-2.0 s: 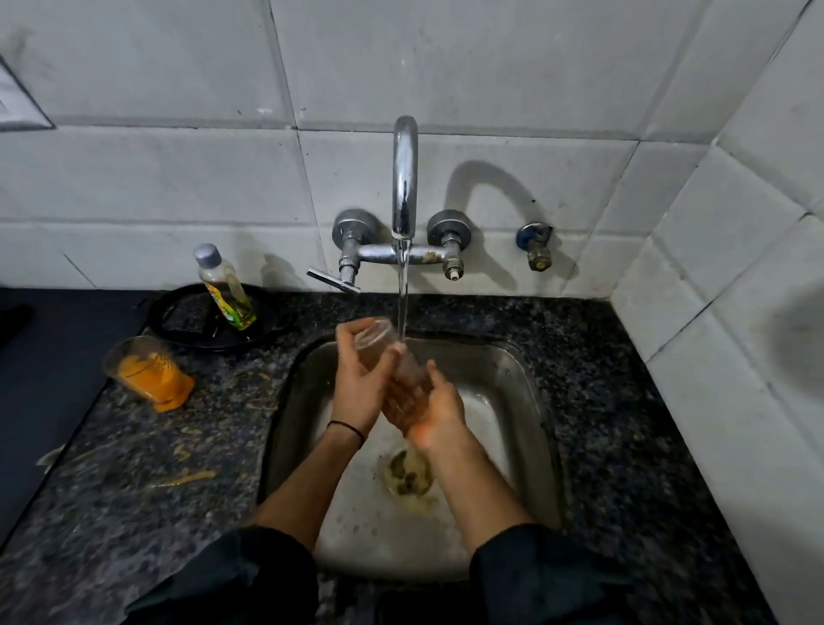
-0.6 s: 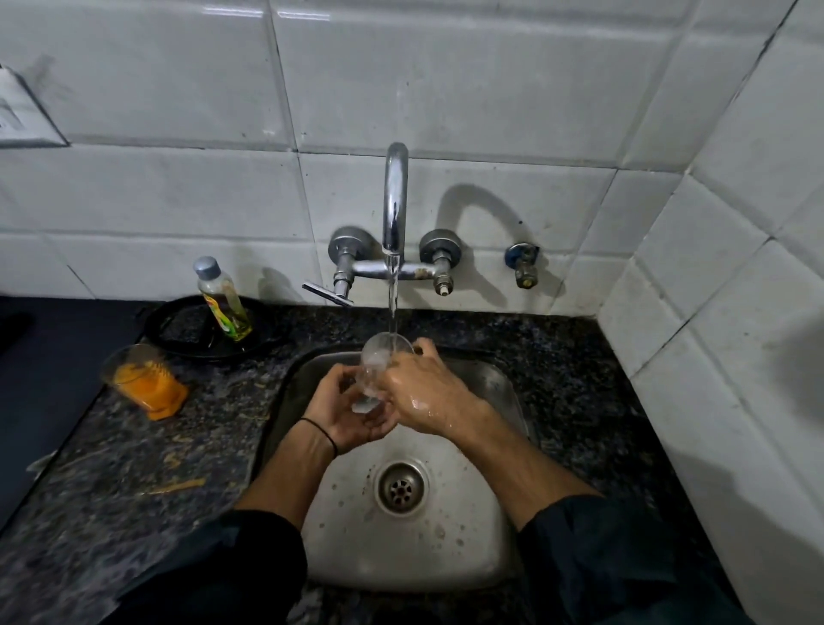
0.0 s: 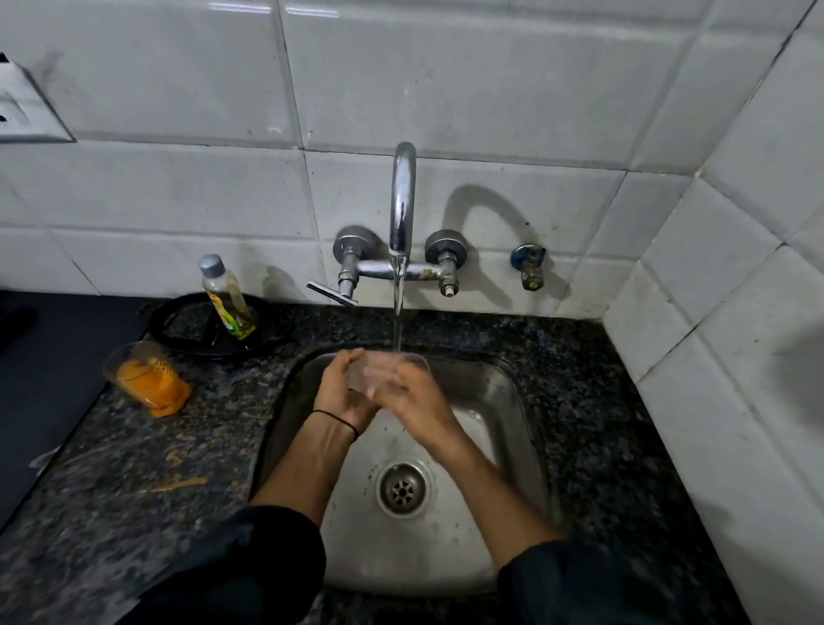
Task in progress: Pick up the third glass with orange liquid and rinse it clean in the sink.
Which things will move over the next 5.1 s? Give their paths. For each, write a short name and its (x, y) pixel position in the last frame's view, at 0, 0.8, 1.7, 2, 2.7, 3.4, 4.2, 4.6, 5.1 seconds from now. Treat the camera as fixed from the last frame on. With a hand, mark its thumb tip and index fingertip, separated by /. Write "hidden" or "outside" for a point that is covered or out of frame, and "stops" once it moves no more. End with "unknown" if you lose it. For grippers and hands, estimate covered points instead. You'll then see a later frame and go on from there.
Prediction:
clear ribbed drinking glass: (384, 374) (386, 370) (386, 398) (391, 396) (388, 388) (403, 406) (391, 388) (393, 384) (387, 390)
left hand: (368, 355)/(385, 359) (369, 331)/(388, 352) (364, 340)/(418, 367) (373, 346)/(387, 344) (359, 332)/(395, 348) (370, 360)/(425, 379) (375, 340)/(414, 365) (379, 336)/(414, 360) (368, 329)/(405, 359)
right hand: (367, 392)/(364, 374) (396, 395)/(364, 370) (370, 320)/(376, 342) (384, 321)/(384, 343) (400, 335)/(392, 331) (406, 322)/(412, 358) (401, 312)/(398, 338) (401, 306)/(399, 334) (397, 310)/(393, 348)

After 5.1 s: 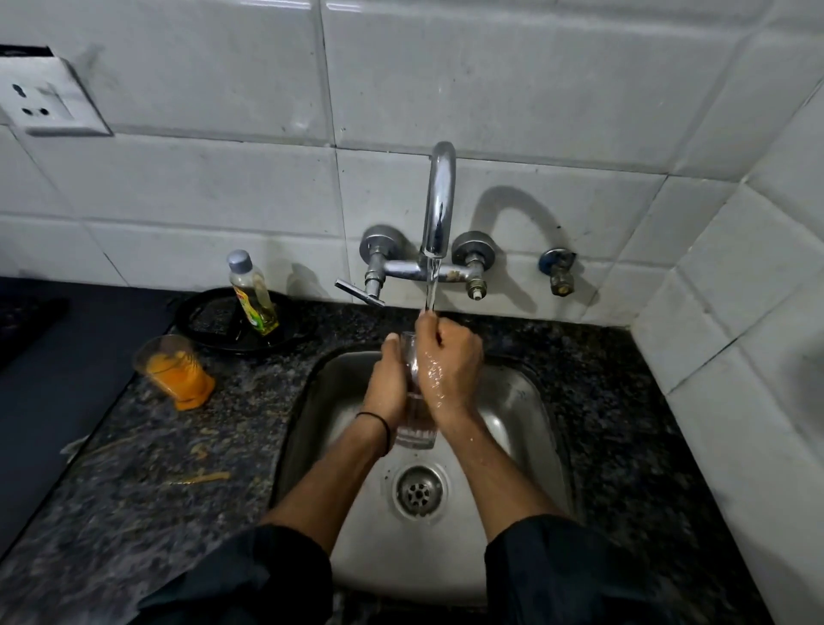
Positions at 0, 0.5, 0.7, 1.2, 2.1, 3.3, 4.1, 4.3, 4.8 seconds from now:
clear ribbed drinking glass: (415, 393) (418, 405) (425, 410) (409, 404) (429, 390) (411, 396) (417, 383) (415, 396) (421, 389)
left hand: (396, 330)/(433, 362) (408, 330)/(439, 368) (448, 367)/(453, 385) (413, 362)/(436, 386) (440, 351)/(442, 343) (404, 330)/(401, 338) (397, 338)/(431, 358) (397, 343)/(413, 354) (402, 338)/(426, 338)
right hand: (427, 312)/(423, 351) (436, 324)/(423, 356) (443, 353)/(426, 362) (414, 353)/(408, 368) (444, 346)/(429, 356) (417, 337)/(411, 336) (447, 339)/(418, 347) (413, 336)/(424, 336) (419, 329)/(428, 340)

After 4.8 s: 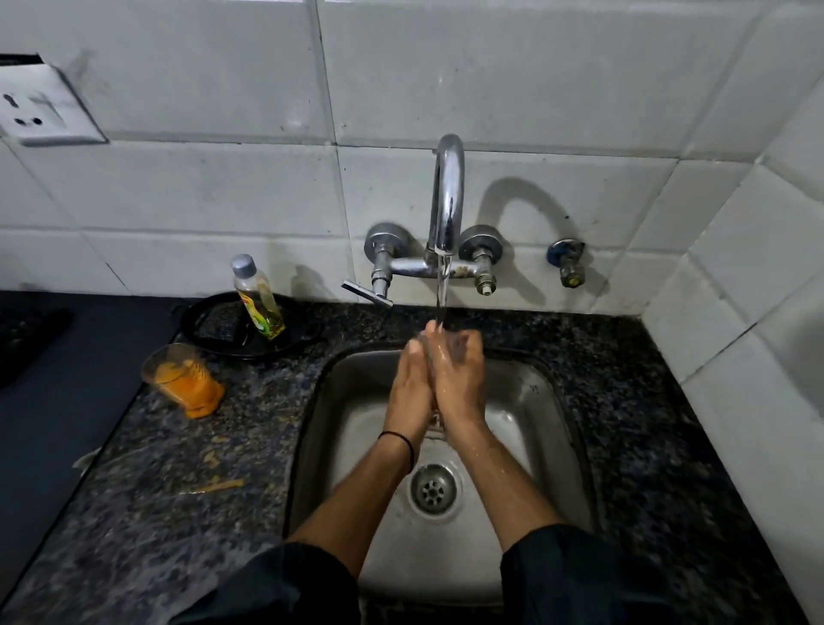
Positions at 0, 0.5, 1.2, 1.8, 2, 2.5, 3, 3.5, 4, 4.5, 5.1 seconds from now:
clear ribbed drinking glass: (434, 389) (421, 377) (425, 348) (424, 354) (422, 351) (416, 408) (416, 414) (342, 403) (123, 325) (10, 273) outside
left hand: (413, 338)/(436, 337) (414, 365)/(430, 364) (400, 299)/(398, 307) (410, 315)/(396, 317) (412, 344)/(406, 334) (452, 409)/(419, 371) (454, 430)/(416, 390) (362, 418)/(332, 367) outside outside outside
right hand: (430, 328)/(438, 338) (400, 368)/(427, 380) (416, 358)/(427, 360) (432, 336)/(430, 340) (454, 338)/(447, 335) (451, 429)/(440, 419) (381, 480)/(423, 417) (303, 458)/(328, 404) (45, 366)/(74, 353) outside outside

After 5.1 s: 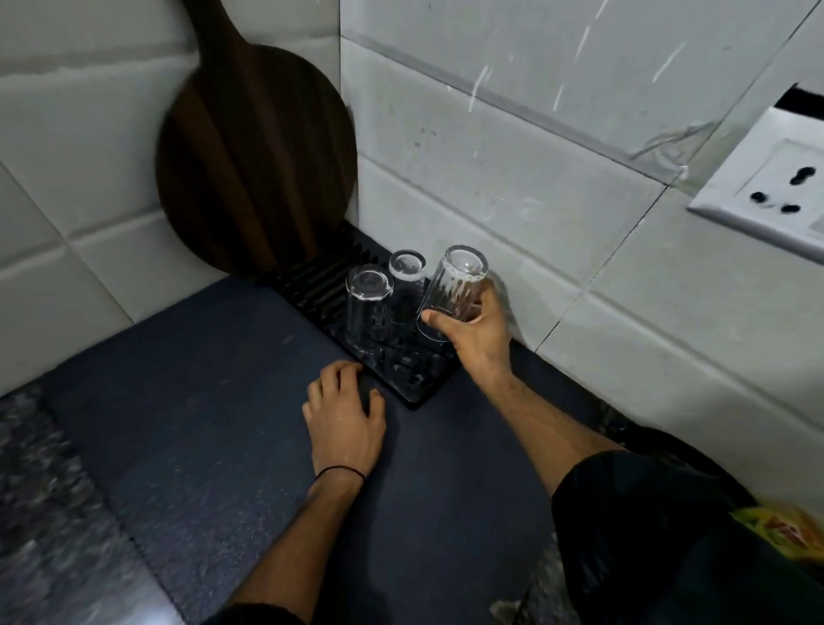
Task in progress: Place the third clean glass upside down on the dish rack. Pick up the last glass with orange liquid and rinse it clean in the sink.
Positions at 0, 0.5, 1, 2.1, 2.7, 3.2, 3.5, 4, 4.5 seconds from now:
clear ribbed drinking glass: (452, 292) (443, 299) (437, 307) (437, 307) (437, 307) (437, 307) (437, 307) hidden hidden
left hand: (372, 391)/(359, 370) (373, 393)/(360, 372) (376, 402)/(364, 373) (538, 603)/(540, 586) outside outside outside outside outside
right hand: (422, 315)/(456, 286) (415, 324)/(450, 288) (470, 363)/(487, 349) outside outside outside outside outside outside

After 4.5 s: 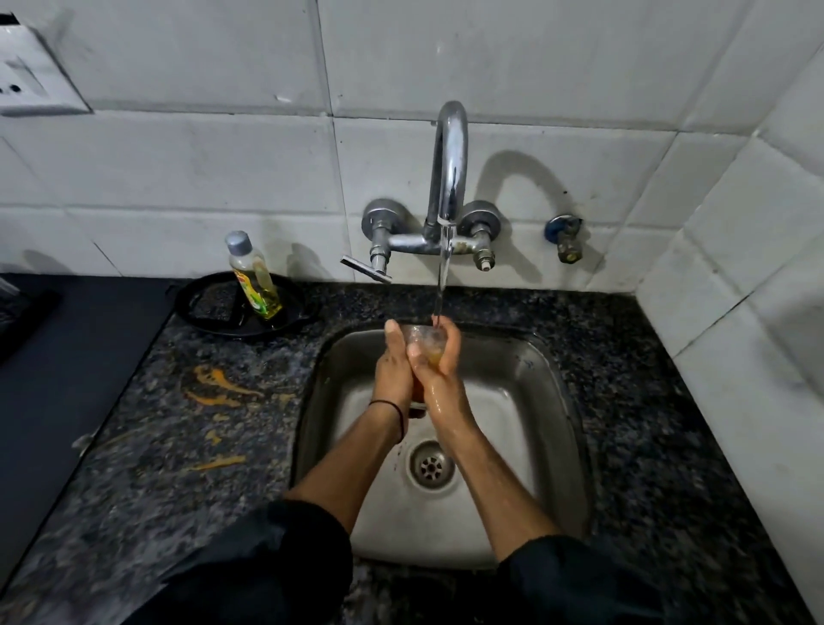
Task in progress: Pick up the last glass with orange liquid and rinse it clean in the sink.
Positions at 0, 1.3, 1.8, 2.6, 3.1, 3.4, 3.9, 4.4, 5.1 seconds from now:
drinking glass with orange residue: (422, 367) (426, 360) (431, 366) (433, 382) (425, 376) (428, 370) (414, 373) (419, 375) (409, 363)
left hand: (392, 320)/(434, 342) (420, 348)/(435, 359) (426, 355)/(433, 375) (428, 368)/(451, 378) (409, 356)/(434, 375) (408, 354)/(434, 369) (418, 369)/(400, 350) (408, 355)/(429, 365) (413, 344)/(433, 344)
right hand: (411, 340)/(428, 318) (417, 371)/(416, 362) (438, 390)/(425, 387) (425, 397)/(422, 384) (423, 396)/(409, 389) (413, 381)/(408, 377) (442, 359)/(410, 365) (410, 383)/(407, 383) (403, 347)/(405, 360)

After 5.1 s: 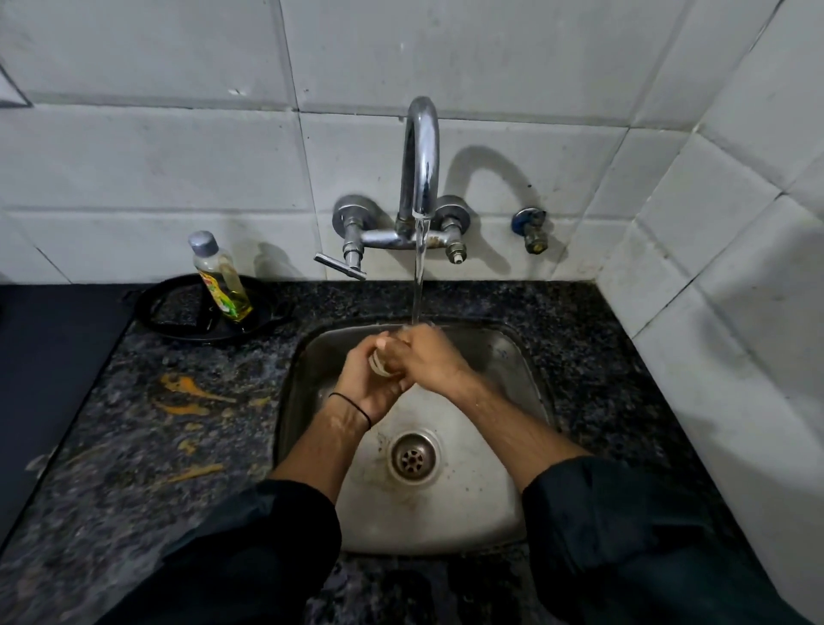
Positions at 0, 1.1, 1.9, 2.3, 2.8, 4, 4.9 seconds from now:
drinking glass with orange residue: (388, 358) (400, 352) (405, 344) (403, 358) (409, 381) (403, 347) (394, 349)
left hand: (391, 339)/(410, 338) (385, 332)/(381, 350) (395, 327)/(422, 339) (391, 334)/(412, 350) (415, 375)/(426, 363) (430, 371)/(414, 345) (420, 376)/(416, 354)
right hand: (381, 343)/(383, 355) (400, 343)/(389, 347) (398, 362)/(390, 357) (407, 381)/(383, 372) (402, 339)/(406, 359) (388, 353)/(407, 363) (396, 341)/(392, 352)

